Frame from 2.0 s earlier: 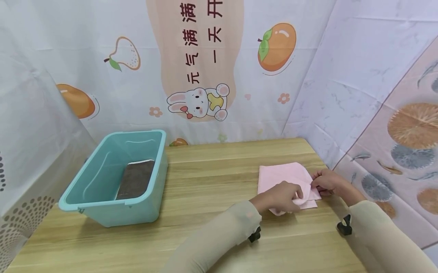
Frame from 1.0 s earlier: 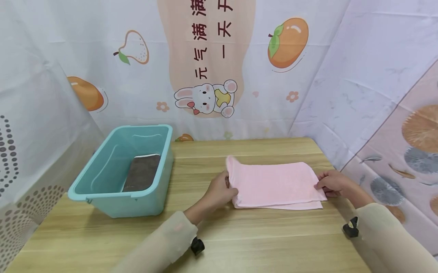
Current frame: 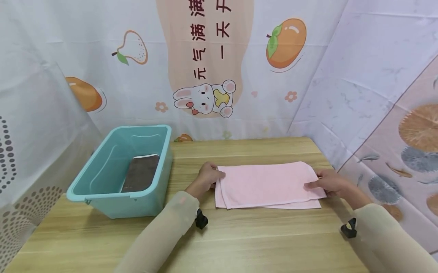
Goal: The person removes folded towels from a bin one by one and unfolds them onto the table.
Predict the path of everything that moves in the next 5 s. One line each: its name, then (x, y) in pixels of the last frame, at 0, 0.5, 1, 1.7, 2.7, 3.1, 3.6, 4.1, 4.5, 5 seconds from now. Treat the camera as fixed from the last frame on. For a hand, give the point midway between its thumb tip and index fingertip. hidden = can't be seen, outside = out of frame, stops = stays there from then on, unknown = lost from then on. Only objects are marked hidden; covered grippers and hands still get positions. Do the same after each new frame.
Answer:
pink towel: (268, 186) (265, 187) (265, 187) (265, 187) (263, 187) (263, 187) (265, 187) (263, 180) (259, 170) (257, 167)
left hand: (219, 172) (214, 178) (211, 177) (218, 178) (230, 213) (229, 209) (228, 189) (221, 153) (217, 136) (213, 134)
right hand: (307, 186) (307, 191) (308, 190) (315, 185) (313, 197) (315, 196) (314, 185) (304, 155) (293, 138) (282, 133)

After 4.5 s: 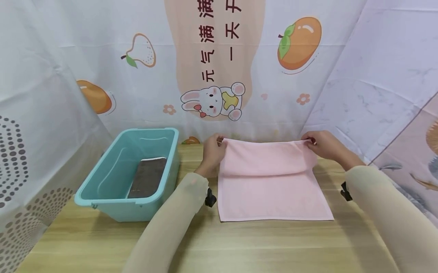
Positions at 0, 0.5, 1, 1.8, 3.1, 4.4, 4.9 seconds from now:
left hand: (225, 139) (221, 138) (220, 142) (215, 145) (213, 117) (170, 119) (152, 132)
right hand: (305, 143) (293, 137) (290, 139) (292, 144) (277, 132) (209, 143) (182, 152)

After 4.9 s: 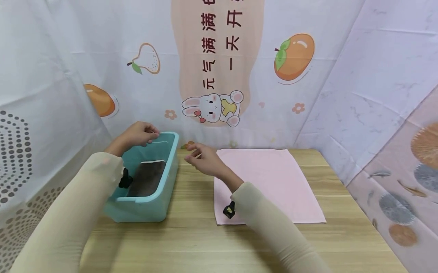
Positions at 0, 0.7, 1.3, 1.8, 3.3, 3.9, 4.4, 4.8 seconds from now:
brown towel with white trim: (147, 180) (147, 180) (147, 180) (147, 180) (149, 178) (149, 176) (150, 172) (148, 167)
left hand: (155, 135) (142, 153) (140, 160) (142, 167) (145, 171) (147, 167) (148, 158) (146, 149)
right hand: (182, 154) (168, 163) (165, 166) stops

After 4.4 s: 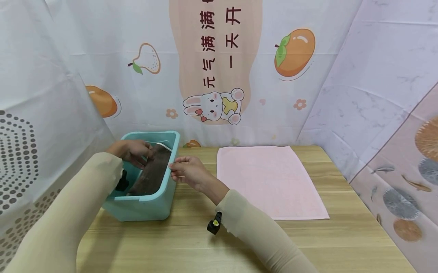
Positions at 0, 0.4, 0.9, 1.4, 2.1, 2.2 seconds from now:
brown towel with white trim: (152, 171) (150, 167) (148, 158) (140, 147) (139, 128) hidden
left hand: (150, 158) (148, 149) (141, 133) (134, 118) (134, 96) unknown

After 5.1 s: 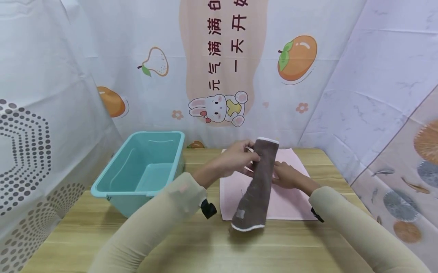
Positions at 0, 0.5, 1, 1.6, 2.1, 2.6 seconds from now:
brown towel with white trim: (258, 186) (257, 203) (238, 203) stops
left hand: (260, 156) (252, 172) (219, 180) (219, 193) (221, 194) (220, 190)
right hand: (268, 176) (270, 179) (269, 179) (255, 186) (243, 193) (240, 192)

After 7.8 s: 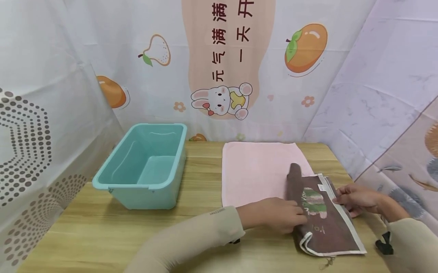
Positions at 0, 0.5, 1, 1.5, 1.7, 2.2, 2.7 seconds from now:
brown towel with white trim: (323, 215) (313, 214) (314, 209) (312, 201) stops
left hand: (298, 227) (284, 230) (322, 228) (355, 240) (359, 245) (353, 239) (344, 230)

